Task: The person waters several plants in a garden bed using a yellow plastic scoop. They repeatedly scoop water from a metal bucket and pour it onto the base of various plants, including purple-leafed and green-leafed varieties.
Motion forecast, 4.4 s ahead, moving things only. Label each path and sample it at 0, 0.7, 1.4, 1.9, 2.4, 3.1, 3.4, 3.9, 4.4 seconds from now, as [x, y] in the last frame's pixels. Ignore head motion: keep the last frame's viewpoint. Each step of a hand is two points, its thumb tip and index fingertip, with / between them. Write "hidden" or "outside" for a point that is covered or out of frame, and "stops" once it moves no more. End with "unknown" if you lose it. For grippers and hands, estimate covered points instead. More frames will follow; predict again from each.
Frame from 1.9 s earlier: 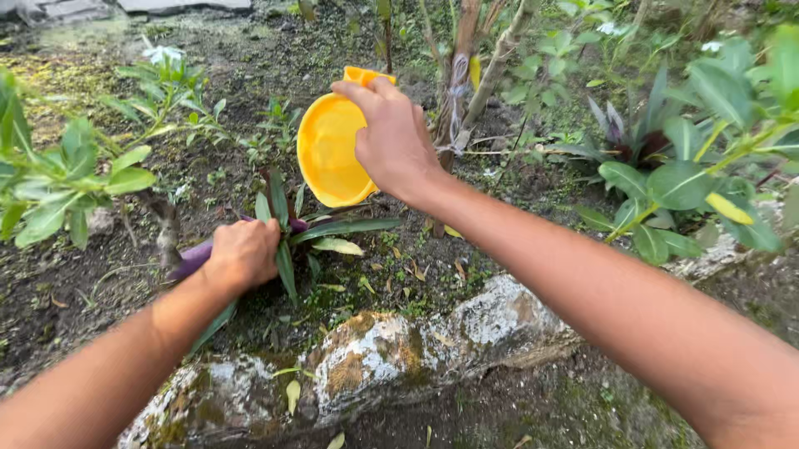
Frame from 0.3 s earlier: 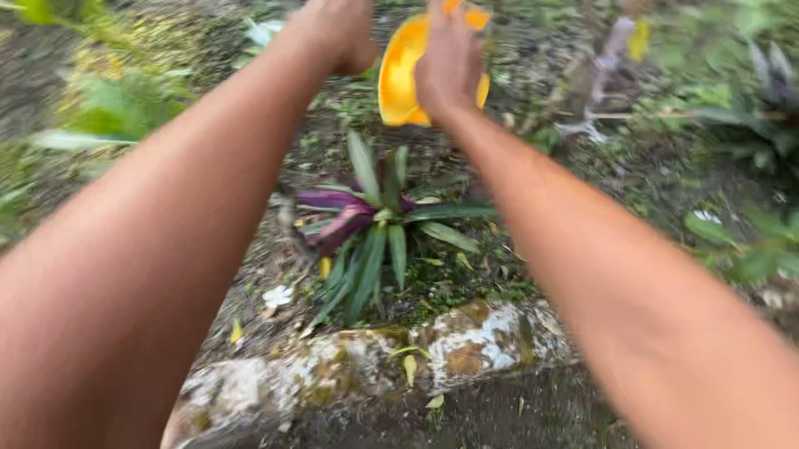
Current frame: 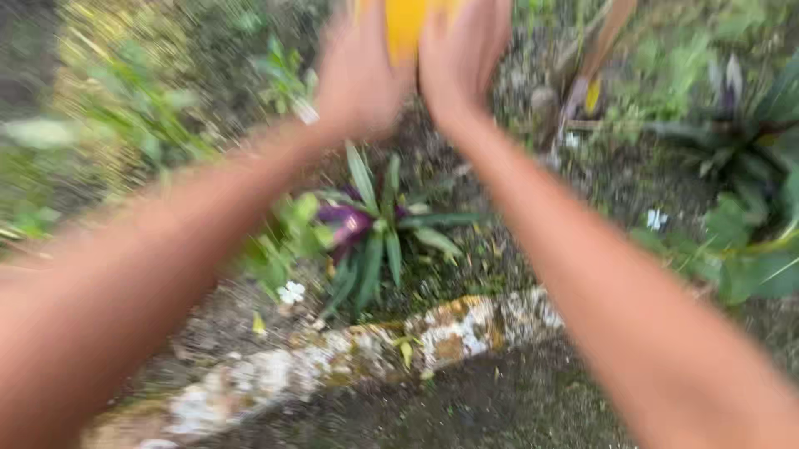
yellow plastic scoop: [404, 25] hidden hidden hidden outside outside outside outside outside
left hand: [409, 95]/[393, 37] outside unknown

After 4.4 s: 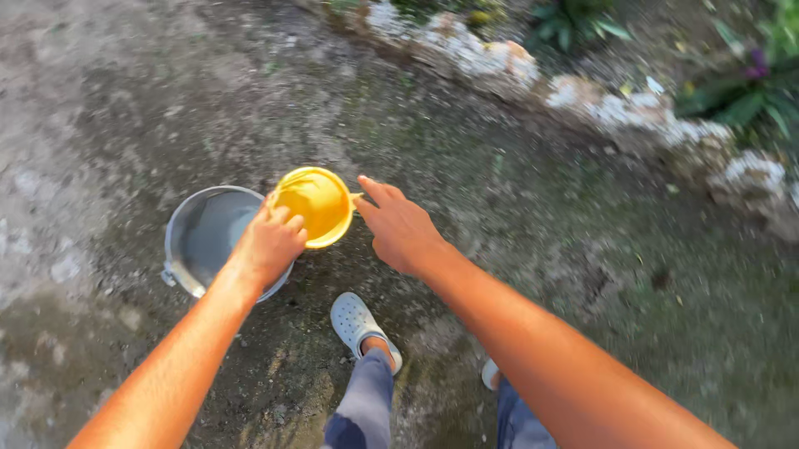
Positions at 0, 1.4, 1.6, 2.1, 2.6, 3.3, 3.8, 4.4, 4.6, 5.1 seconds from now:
yellow plastic scoop: [312, 207] [739, 280] [766, 293] outside outside outside outside outside outside outside
tall green plant with white flower: outside outside outside outside outside outside outside outside outside [773, 184]
left hand: [291, 242]/[292, 239] [691, 299]/[701, 294] [724, 306]/[730, 300] [784, 284]/[789, 279] outside outside unknown
right hand: [385, 235]/[355, 196] [720, 326]/[714, 311] [752, 333]/[742, 323] outside/[797, 298] outside outside unknown

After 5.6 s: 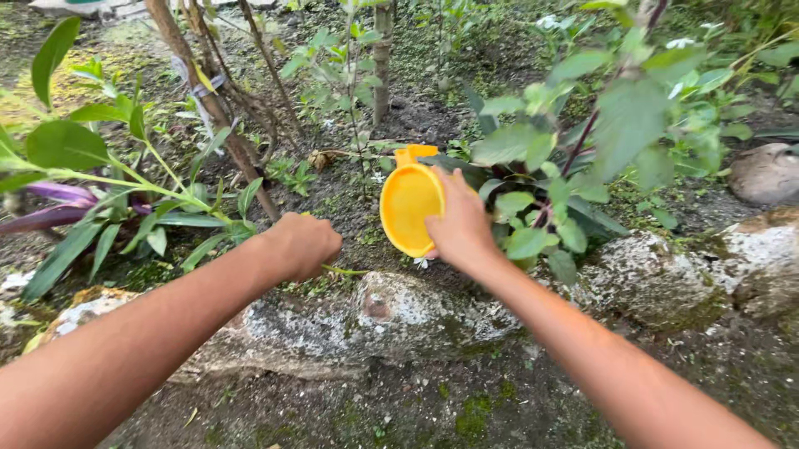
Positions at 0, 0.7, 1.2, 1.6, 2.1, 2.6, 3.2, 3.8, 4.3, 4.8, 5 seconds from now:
yellow plastic scoop: [416, 207] [391, 208] [384, 205] [382, 207] [408, 200] [401, 195] [414, 198] [416, 197] [413, 199] [413, 201] [406, 202]
tall green plant with white flower: [140, 181] [171, 164] [174, 164] [178, 162] [180, 161] [184, 159] [184, 158] [184, 157] [179, 158] [180, 161] [178, 152]
left hand: [313, 272]/[319, 265] [325, 274]/[329, 250] [321, 272]/[325, 249] [321, 268]/[322, 250] [322, 271]/[319, 251] [320, 269]/[319, 252] [322, 270]/[319, 251] [321, 271]/[319, 251] [319, 269]/[315, 252] [318, 267]/[315, 250] [314, 270]/[317, 256]
right hand: [435, 221]/[433, 166] [413, 231]/[398, 171] [411, 229]/[389, 166] [407, 228]/[391, 164] [422, 224]/[414, 161] [423, 213]/[425, 157] [433, 208]/[437, 159] [438, 206]/[443, 159] [437, 206]/[439, 160] [434, 207]/[437, 160] [428, 212]/[434, 160]

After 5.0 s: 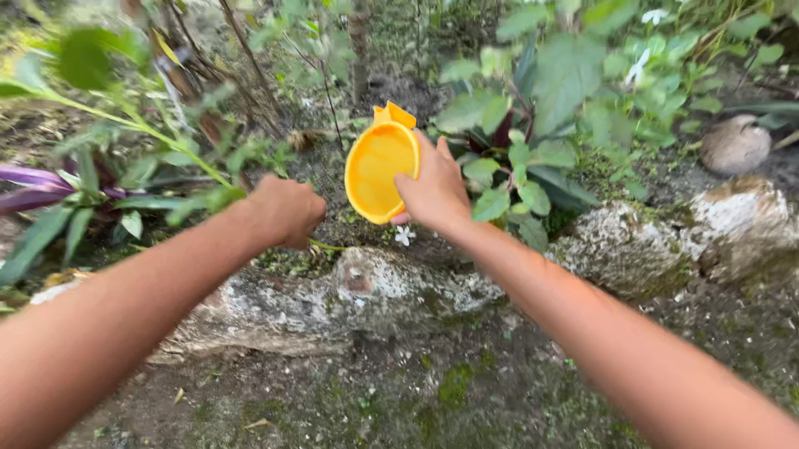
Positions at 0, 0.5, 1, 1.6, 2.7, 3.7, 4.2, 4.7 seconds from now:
yellow plastic scoop: [383, 171] [391, 154] [365, 185] [387, 203] [433, 211] [448, 251] [414, 174] outside
tall green plant with white flower: [137, 125] [104, 148] [109, 138] [72, 188] [334, 30] outside outside [221, 41]
left hand: [295, 245]/[297, 231] [290, 259]/[310, 202] [296, 237]/[305, 226] [238, 251]/[251, 213] [330, 140]/[405, 90] [276, 32]/outside outside [178, 5]/outside
right hand: [407, 180]/[411, 127] [410, 171]/[414, 124] [392, 196]/[388, 130] [431, 229]/[420, 141] [463, 223]/[463, 167] [475, 226]/[470, 174] [454, 135]/[447, 87] outside

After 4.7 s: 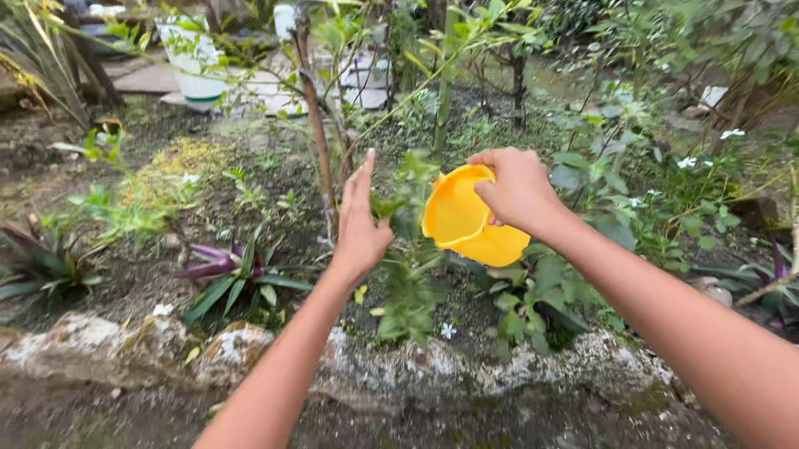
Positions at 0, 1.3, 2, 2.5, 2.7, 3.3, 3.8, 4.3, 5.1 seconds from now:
yellow plastic scoop: [472, 218] [455, 308] [441, 306] [451, 308] [460, 317] [460, 319] [474, 325] [470, 327] [464, 329]
tall green plant with white flower: [406, 243] [392, 268] [316, 275] [408, 254] [429, 257] [412, 259] [440, 308] [446, 361] [372, 318]
left hand: [393, 229]/[375, 154] [403, 361]/[394, 342] [387, 325]/[396, 329] [412, 342]/[417, 340] [419, 338]/[418, 330] [415, 344]/[411, 339] [427, 357]/[418, 344] [425, 360]/[418, 346] [418, 369]/[414, 354]
right hand: [483, 188]/[472, 167] [469, 289]/[459, 268] [445, 309]/[425, 290] [468, 306]/[461, 281] [476, 310]/[470, 291] [481, 319]/[478, 290] [488, 351]/[500, 330] [500, 378]/[511, 374] [484, 346]/[494, 320]

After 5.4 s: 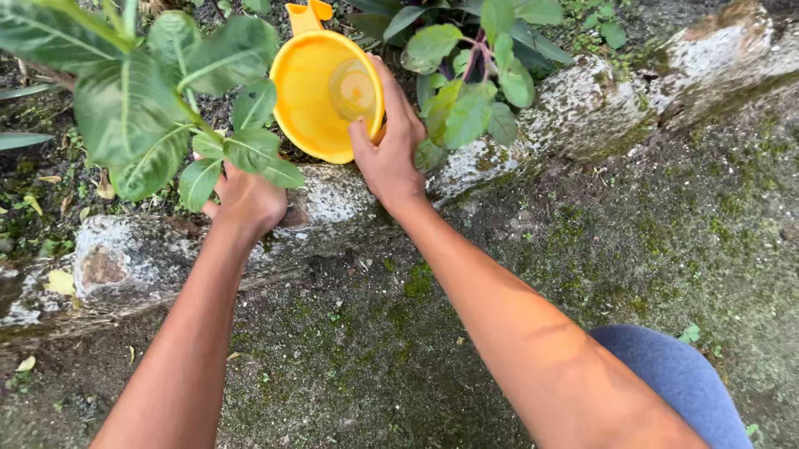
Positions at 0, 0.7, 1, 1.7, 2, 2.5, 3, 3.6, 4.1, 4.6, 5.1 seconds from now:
yellow plastic scoop: [327, 96] [324, 96] [331, 88] [328, 109] [337, 153] [329, 103] [318, 104] [330, 96] [317, 101] [317, 100] [316, 112]
tall green plant with white flower: [169, 100] [170, 98] [252, 69] [265, 20] [296, 34] [284, 21] [288, 34] [273, 58] [230, 87] [210, 93] [200, 67]
left hand: [277, 171]/[256, 141] [274, 182]/[248, 160] [287, 163]/[263, 122] [293, 187]/[280, 155] [295, 180]/[287, 149] [273, 167]/[270, 139] [270, 158]/[265, 134] [289, 160]/[282, 133] [274, 164]/[260, 127] [277, 168]/[267, 136] [267, 165]/[257, 132]
right hand: [366, 120]/[380, 56] [363, 118]/[375, 55] [371, 107]/[380, 46] [360, 131]/[370, 80] [365, 139]/[380, 119] [344, 125]/[351, 102] [348, 120]/[354, 95] [363, 117]/[372, 71] [352, 118]/[360, 61] stops

